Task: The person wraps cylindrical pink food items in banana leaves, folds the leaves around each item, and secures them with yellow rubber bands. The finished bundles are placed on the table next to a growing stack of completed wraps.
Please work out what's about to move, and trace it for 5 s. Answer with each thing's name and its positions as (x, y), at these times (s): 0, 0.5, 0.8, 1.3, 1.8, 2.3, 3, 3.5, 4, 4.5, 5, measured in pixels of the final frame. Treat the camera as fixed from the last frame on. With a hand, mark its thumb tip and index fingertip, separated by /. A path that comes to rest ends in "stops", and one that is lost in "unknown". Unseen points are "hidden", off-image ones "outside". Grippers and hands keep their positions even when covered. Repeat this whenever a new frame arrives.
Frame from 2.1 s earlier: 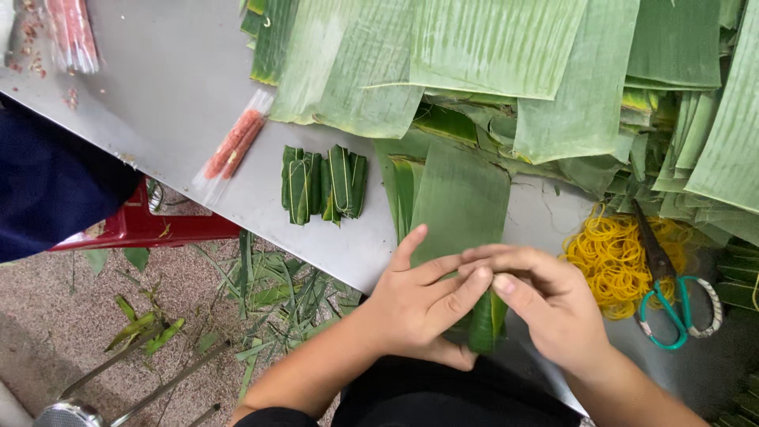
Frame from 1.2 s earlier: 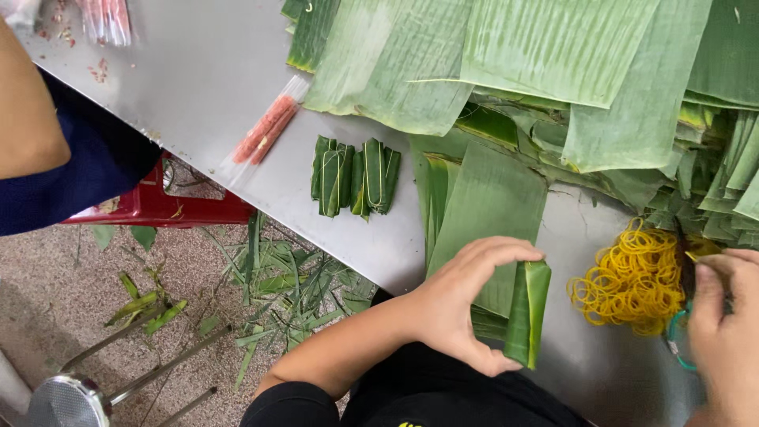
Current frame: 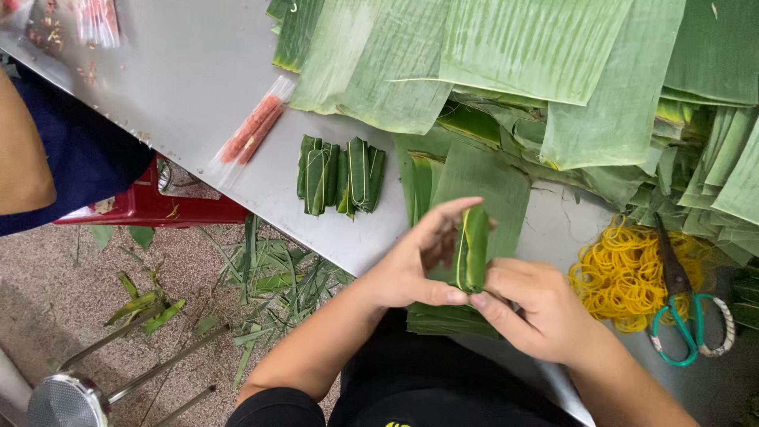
rolled banana leaf bundle: (472, 249) (452, 255) (465, 256) (459, 290) (323, 181) (330, 166) stops
yellow rubber band: (460, 255) (512, 240) (499, 274) (481, 295) hidden hidden hidden hidden hidden hidden hidden
large ribbed banana leaf: (529, 45) (529, 45) (529, 45) (529, 45) (529, 45) (539, 35) (439, 146) (372, 133) (279, 159) (399, 175) (457, 281)
left hand: (459, 303)/(473, 210) (482, 282)/(441, 216) (478, 305)/(458, 205) (447, 340)/(484, 237) (329, 226)/(311, 155) (359, 209)/(366, 173) (412, 165)/(428, 160) (389, 163)/(415, 151) (300, 159)/(334, 144) (360, 247)/(361, 246) (457, 233)/(468, 231)
right hand: (473, 299)/(489, 303) (549, 265)/(506, 220) (489, 290)/(464, 244) (497, 258)/(475, 253) (476, 117)/(448, 120) (509, 73)/(497, 83) (513, 246)/(500, 228) (511, 266)/(501, 265) (618, 253)/(612, 285) (492, 284)/(473, 223) (457, 355)/(450, 289)

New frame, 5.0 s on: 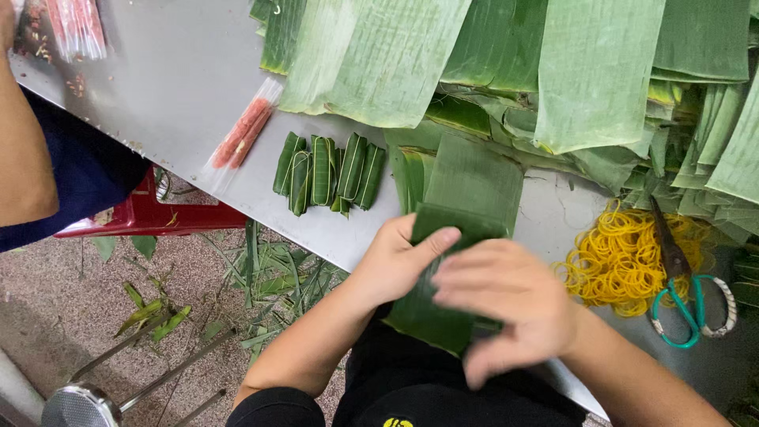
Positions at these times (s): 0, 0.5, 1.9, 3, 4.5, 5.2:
large ribbed banana leaf: (445, 279) (463, 288) (470, 281) (464, 225) (467, 216) (464, 214)
pink meat stick in plastic: hidden hidden hidden (260, 122) (459, 255) hidden
left hand: (452, 231)/(463, 229) (464, 242)/(481, 240) (461, 311)/(466, 268) (263, 127)/(250, 121) (445, 292)/(439, 257) (457, 266)/(455, 245)
right hand: (453, 353)/(443, 287) (516, 243)/(517, 232) (508, 271)/(496, 254) (447, 297)/(445, 262) (473, 294)/(477, 262) (477, 265)/(479, 241)

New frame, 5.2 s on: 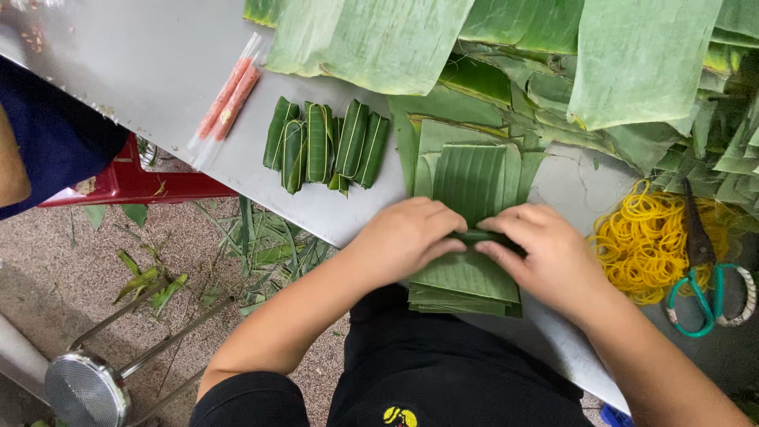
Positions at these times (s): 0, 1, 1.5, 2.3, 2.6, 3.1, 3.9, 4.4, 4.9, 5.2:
rolled banana leaf bundle: hidden hidden (475, 207) (471, 198) (467, 200) (462, 163) (439, 233) (459, 243) (446, 250) (475, 283)
left hand: (461, 250)/(460, 228) (445, 291)/(450, 282) (459, 223)/(459, 211) (459, 210)/(462, 192) (453, 218)/(460, 193) (454, 181)/(454, 137) (447, 248)/(449, 201) (451, 297)/(454, 193) (452, 290)/(445, 215) (451, 289)/(480, 248)
right hand: (481, 249)/(485, 224) (482, 226)/(475, 195) (482, 238)/(491, 215) (483, 223)/(476, 199) (474, 219)/(475, 187) (474, 184)/(481, 144) (462, 272)/(465, 220) (460, 295)/(462, 231) (448, 296)/(443, 239) (463, 293)/(454, 268)

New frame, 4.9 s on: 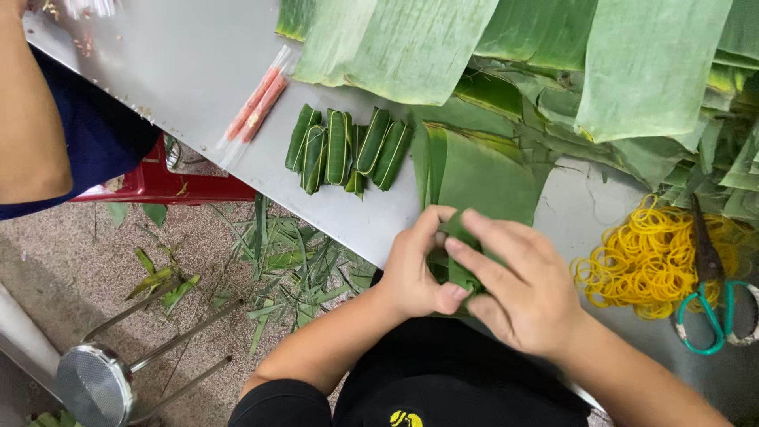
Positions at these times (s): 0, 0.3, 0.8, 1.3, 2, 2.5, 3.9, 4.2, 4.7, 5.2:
rolled banana leaf bundle: (463, 255) (491, 289) (485, 255) (515, 299) (499, 273) (485, 267) (489, 274) (502, 248) (491, 319) (365, 154)
yellow rubber band: hidden hidden hidden hidden (659, 212) (508, 256) (492, 278) (494, 253) (483, 315) hidden
left hand: (468, 293)/(461, 221) (466, 293)/(495, 255) (478, 306)/(471, 212) (492, 336)/(513, 243) (487, 312)/(499, 221) (464, 316)/(500, 212) (501, 321)/(471, 226) (510, 292)/(484, 194) (463, 366)/(506, 273) (367, 203)/(352, 134)
right hand: (463, 300)/(460, 244) (478, 297)/(470, 272) (505, 285)/(503, 242) (524, 254)/(506, 248) (667, 223)/(672, 219) (514, 250)/(503, 245) (525, 300)/(474, 253) (512, 294)/(512, 237) (534, 284)/(514, 293) (637, 148)/(669, 99)

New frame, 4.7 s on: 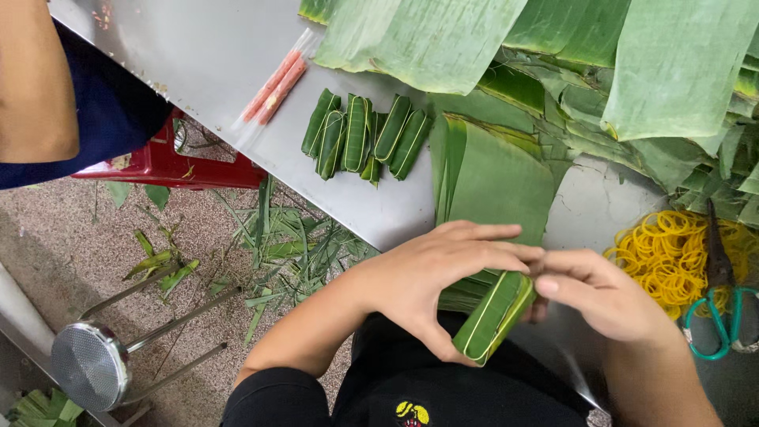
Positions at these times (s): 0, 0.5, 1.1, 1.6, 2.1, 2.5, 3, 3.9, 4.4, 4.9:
rolled banana leaf bundle: (495, 316) (373, 144) (377, 138) stops
long pale banana leaf: (678, 66) (678, 66) (497, 94) (454, 147) (324, 119) (465, 143) (470, 156) (474, 297) (545, 218) (500, 201)
pink meat stick in plastic: (270, 85) (270, 85) (270, 85) (270, 85) (270, 85) (270, 85) (270, 85) (270, 85) (270, 85) (265, 56)
left hand: (465, 361)/(514, 269) (372, 194)/(361, 123) (475, 206)/(454, 161) (414, 176)/(425, 165) (358, 180)/(363, 163) (438, 183)/(456, 177) (459, 200)/(471, 183) (509, 272)/(507, 265) (385, 148)/(373, 121) (272, 72)/(244, 49)
right hand: (537, 281)/(516, 290) (648, 149)/(684, 101) (518, 303)/(510, 252) (625, 42)/(600, 66) outside/(532, 28) (511, 172)/(487, 183) (511, 229)/(515, 207) (507, 259)/(518, 241) (564, 242)/(562, 233) (467, 277)/(467, 239)

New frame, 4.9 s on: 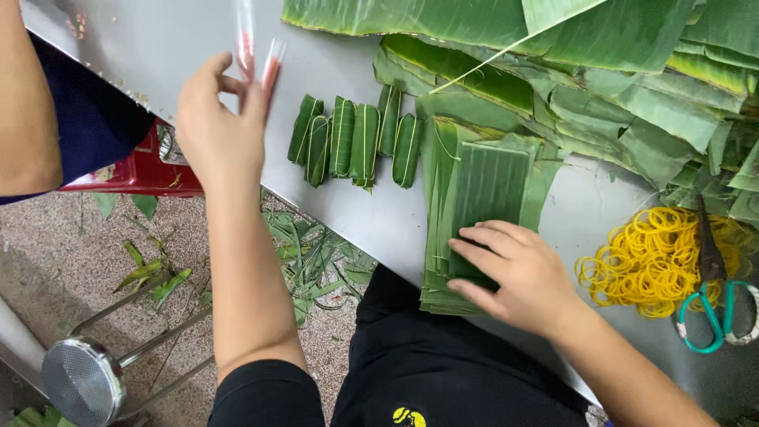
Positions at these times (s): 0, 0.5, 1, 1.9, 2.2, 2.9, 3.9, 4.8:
long pale banana leaf: (490, 202) (496, 207) (494, 204) (492, 186) (497, 179) (489, 177) (496, 203) (502, 162)
pink meat stick in plastic: (245, 59) (469, 243) (484, 248) hidden hidden hidden hidden hidden
left hand: (256, 74)/(227, 51) (441, 230)/(460, 228) (457, 253)/(455, 244) (478, 247)/(488, 230) (485, 226)/(488, 207) (462, 271)/(475, 252) (484, 213)/(484, 195) (486, 176)/(500, 137)
right hand: (459, 279)/(458, 241) (513, 260)/(506, 269) (503, 253)/(522, 255) (498, 251)/(501, 229) (504, 234)/(505, 214) (509, 210)/(503, 183) (503, 219)/(506, 198) (504, 184)/(513, 149)

